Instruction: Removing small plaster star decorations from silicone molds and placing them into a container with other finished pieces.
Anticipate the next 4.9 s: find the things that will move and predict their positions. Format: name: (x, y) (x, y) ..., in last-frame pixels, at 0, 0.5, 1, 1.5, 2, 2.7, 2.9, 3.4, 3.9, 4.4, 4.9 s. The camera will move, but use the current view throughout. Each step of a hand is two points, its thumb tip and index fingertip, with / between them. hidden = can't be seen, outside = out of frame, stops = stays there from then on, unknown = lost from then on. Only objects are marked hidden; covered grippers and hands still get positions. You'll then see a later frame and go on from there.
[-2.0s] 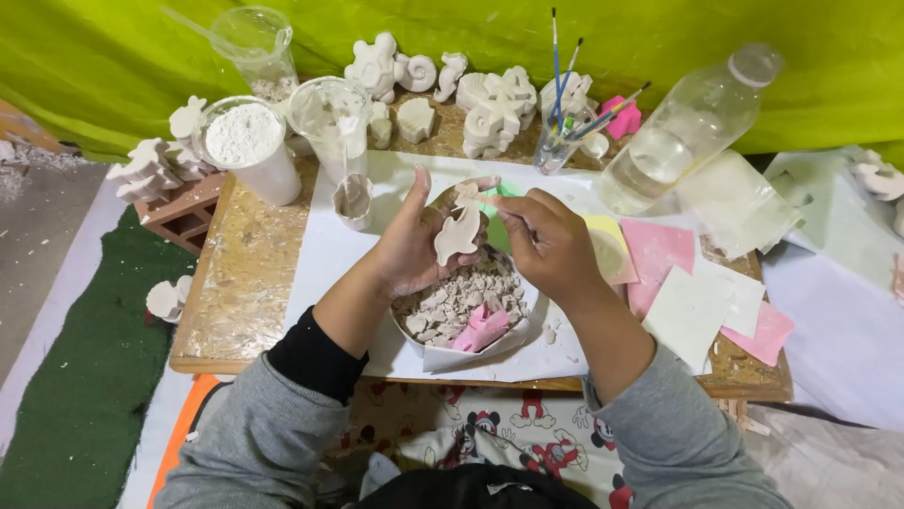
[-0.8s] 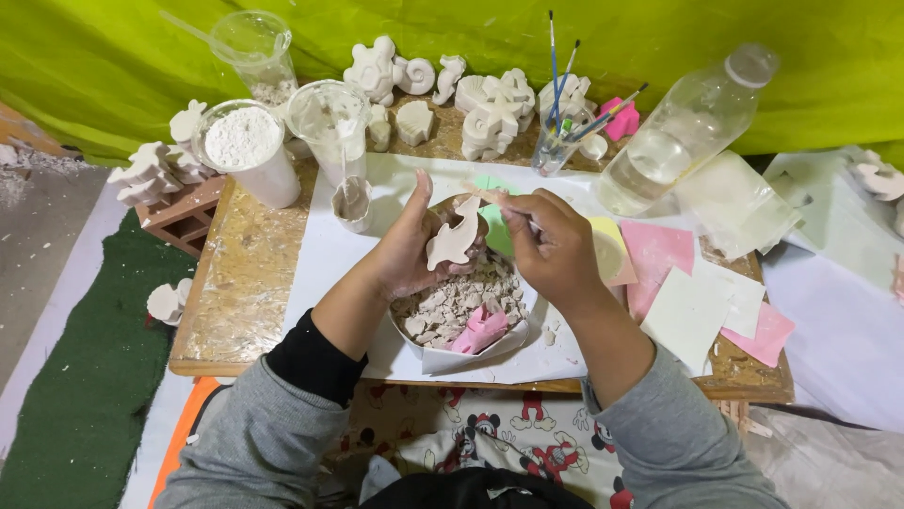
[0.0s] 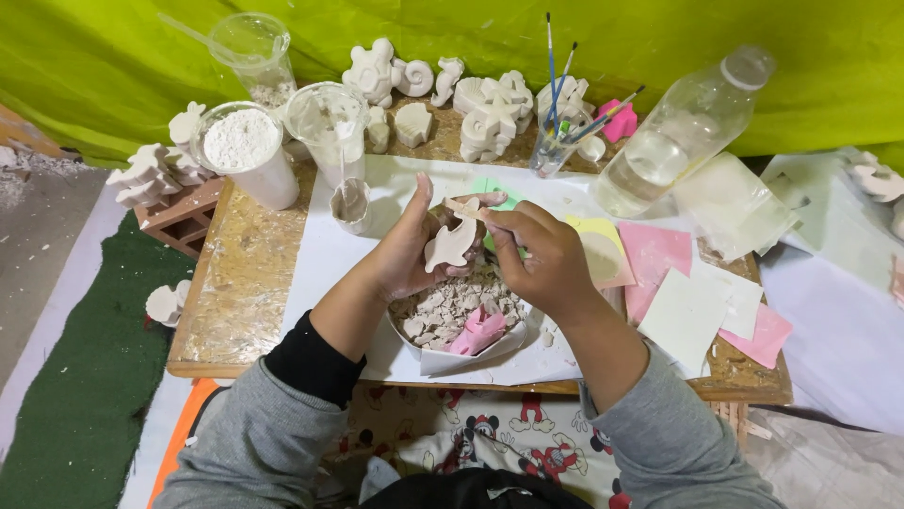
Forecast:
wooden popsicle stick: (472, 212) (480, 202) (460, 228) (458, 227) (444, 258) (442, 322) stops
left hand: (414, 168)/(485, 215) (418, 175)/(485, 224) (413, 175)/(489, 211) (406, 170)/(487, 199) (402, 170)/(480, 190) (455, 198)/(488, 182) (446, 204)/(471, 194) (431, 188)/(457, 192) (426, 184)/(454, 185) (446, 193)/(467, 190) (429, 184)/(456, 185)
right hand: (497, 221)/(486, 224) (499, 217)/(492, 216) (492, 235)/(481, 235) (493, 235)/(480, 235) (479, 258)/(467, 261) (453, 284)/(448, 244) (450, 272)/(455, 212) (459, 288)/(438, 250) (445, 280)/(432, 234) (442, 296)/(427, 268) (448, 290)/(433, 271)

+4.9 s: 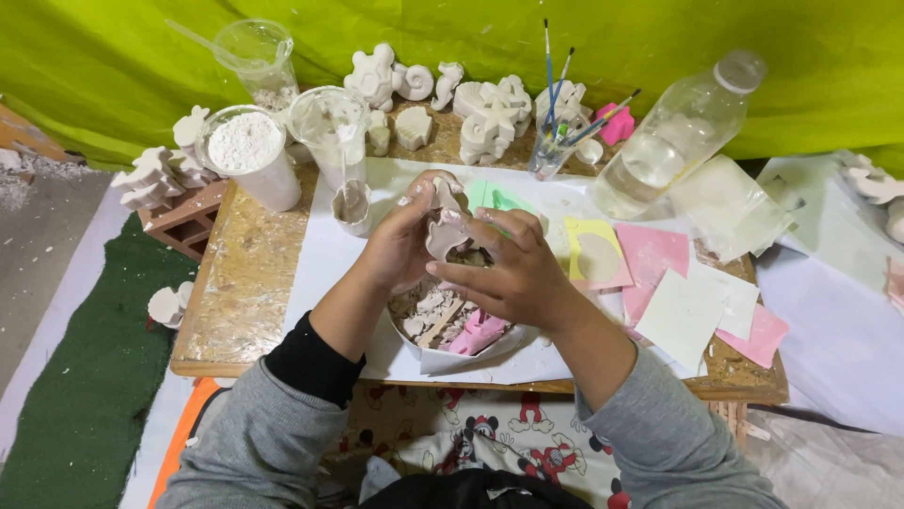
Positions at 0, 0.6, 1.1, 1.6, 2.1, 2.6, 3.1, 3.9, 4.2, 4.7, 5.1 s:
small white plaster figure: (445, 223) (436, 221) (444, 226) (439, 225) (451, 231) (457, 241) (447, 250) (450, 234) (444, 228) (444, 232) (455, 251)
left hand: (428, 185)/(456, 187) (424, 182)/(454, 184) (434, 190)/(463, 191) (425, 186)/(457, 189) (435, 189)/(465, 192) (453, 208)/(466, 205) (456, 212)/(457, 205) (444, 196)/(464, 195) (434, 191)/(454, 185) (439, 191)/(457, 197) (448, 210)/(465, 213)
right hand: (447, 289)/(432, 271) (450, 280)/(432, 254) (454, 274)/(447, 262) (459, 246)/(458, 236) (462, 255)/(465, 253) (467, 248)/(469, 227) (459, 257)/(459, 243) (485, 260)/(488, 253) (448, 272)/(452, 206) (461, 264)/(459, 259) (463, 262)/(455, 209)

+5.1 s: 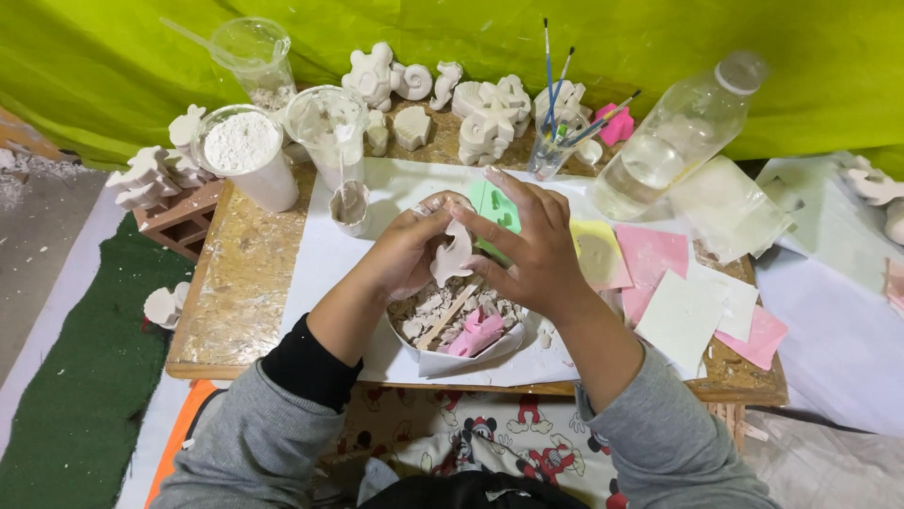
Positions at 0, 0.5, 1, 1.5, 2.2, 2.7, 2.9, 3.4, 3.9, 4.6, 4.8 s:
small white plaster figure: (453, 252) (452, 251) (449, 239) (440, 226) (460, 228) (495, 211) (488, 213) (498, 210) (507, 213) (513, 226) (512, 234)
left hand: (447, 210)/(464, 213) (452, 200)/(471, 207) (442, 194)/(461, 196) (424, 187)/(442, 187) (437, 185)/(460, 189) (442, 186)/(464, 197) (483, 241)/(476, 194) (483, 238)/(480, 206) (486, 237)/(485, 207) (492, 252)/(496, 230) (504, 271)/(509, 247)
right hand: (461, 264)/(453, 211) (457, 270)/(448, 230) (470, 273)/(459, 258) (448, 284)/(431, 257) (468, 246)/(460, 224) (527, 207)/(522, 192) (518, 208)/(515, 191) (507, 211)/(512, 173) (517, 211)/(516, 180) (542, 196)/(516, 189) (533, 204)/(508, 198)

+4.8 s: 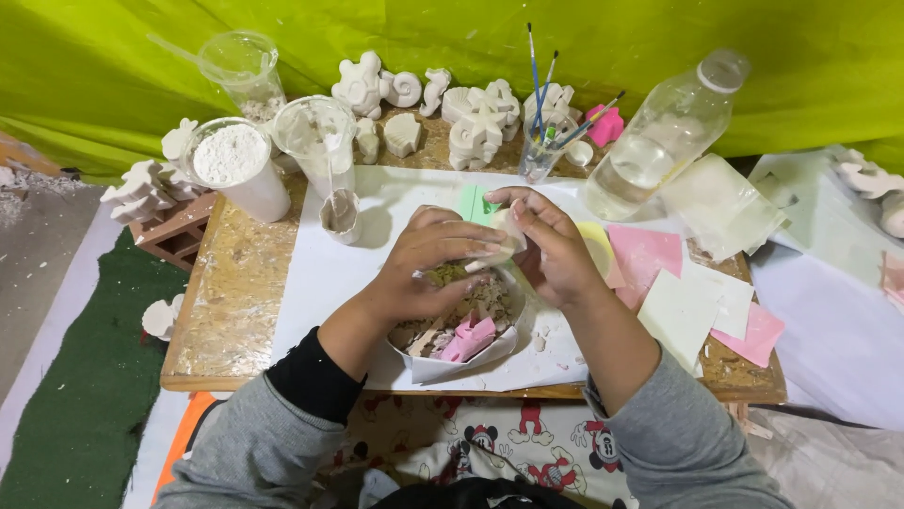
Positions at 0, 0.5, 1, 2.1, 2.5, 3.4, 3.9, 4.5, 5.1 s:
small white plaster figure: (501, 238) (492, 234) (496, 241) (505, 285) (473, 217) (455, 189) (463, 201) (451, 196) (461, 197)
left hand: (491, 275)/(495, 252) (474, 267)/(478, 221) (458, 220)/(447, 227) (496, 281)/(500, 255) (465, 236)/(453, 213) (446, 215)/(419, 209) (456, 226)/(443, 204) (417, 190)/(429, 195) (427, 197)/(434, 200)
right hand: (521, 207)/(497, 202) (524, 210)/(504, 207) (536, 210)/(515, 211) (489, 232)/(471, 222) (533, 231)/(524, 175) (501, 235)/(466, 216) (467, 247)/(473, 206) (455, 268)/(444, 223) (447, 268)/(439, 222)

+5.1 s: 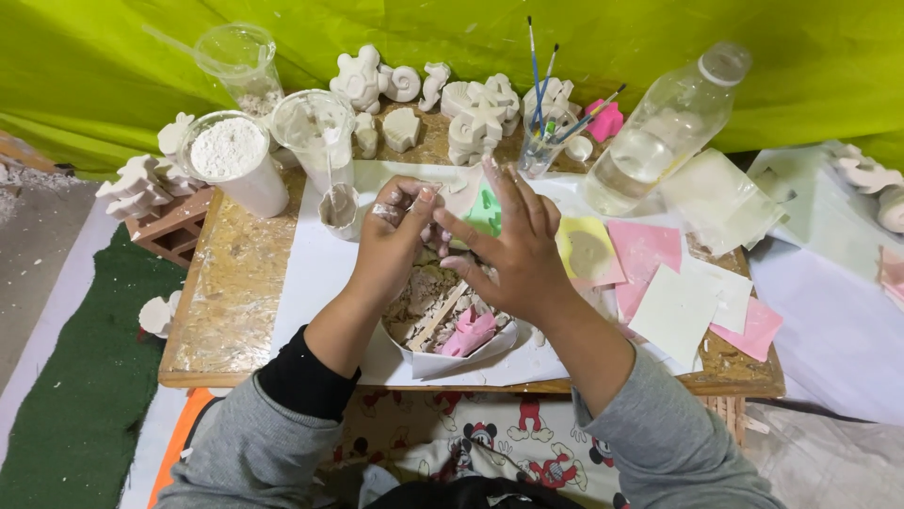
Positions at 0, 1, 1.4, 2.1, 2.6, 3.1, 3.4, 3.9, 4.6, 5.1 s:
small white plaster figure: (460, 192) (474, 199) (479, 201) (487, 198) (484, 198) (455, 179) (451, 174) (504, 54) (497, 84) (516, 87)
left hand: (426, 193)/(433, 196) (469, 226)/(460, 206) (470, 228)/(463, 205) (457, 216)/(452, 196) (463, 218)/(455, 185) (437, 195)/(428, 181) (429, 188)/(426, 178) (480, 47)/(479, 50) (480, 71)/(477, 74) (509, 206)/(523, 202)
right hand: (447, 264)/(438, 217) (479, 220)/(482, 198) (478, 219)/(483, 200) (490, 206)/(500, 174) (489, 209)/(500, 177) (504, 196)/(510, 168) (521, 184)/(524, 161) (527, 180)/(528, 161) (524, 182)/(524, 163) (539, 201)/(547, 204)

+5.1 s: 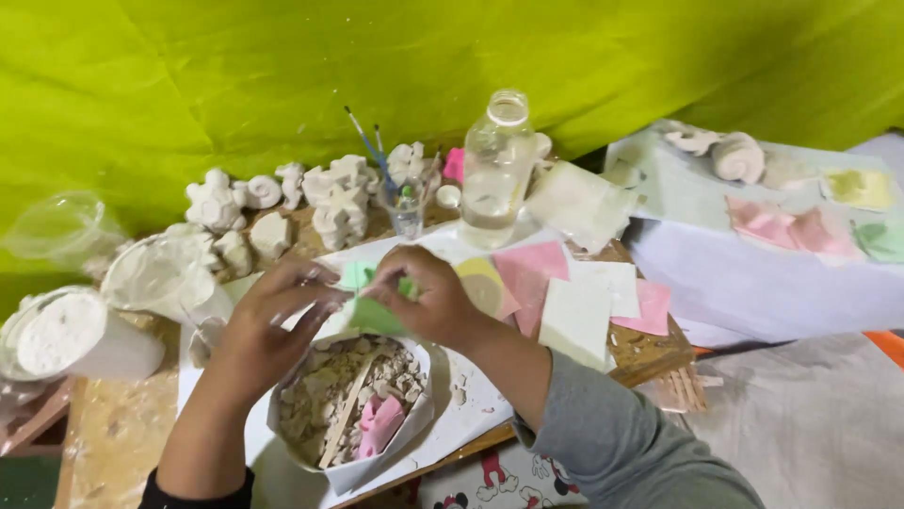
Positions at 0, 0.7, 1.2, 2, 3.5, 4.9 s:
pink silicone mold with white backing: (759, 221) (759, 221) (759, 221) (752, 205) (309, 332) (305, 381)
left hand: (338, 304)/(347, 296) (305, 328)/(310, 316) (300, 322)/(308, 314) (296, 331)/(298, 314) (271, 312)/(300, 294) (295, 330)/(309, 344)
right hand: (363, 288)/(374, 287) (444, 342)/(445, 343) (684, 228)/(741, 174) (717, 210)/(719, 193) (375, 304)/(390, 307) (371, 315)/(388, 324)

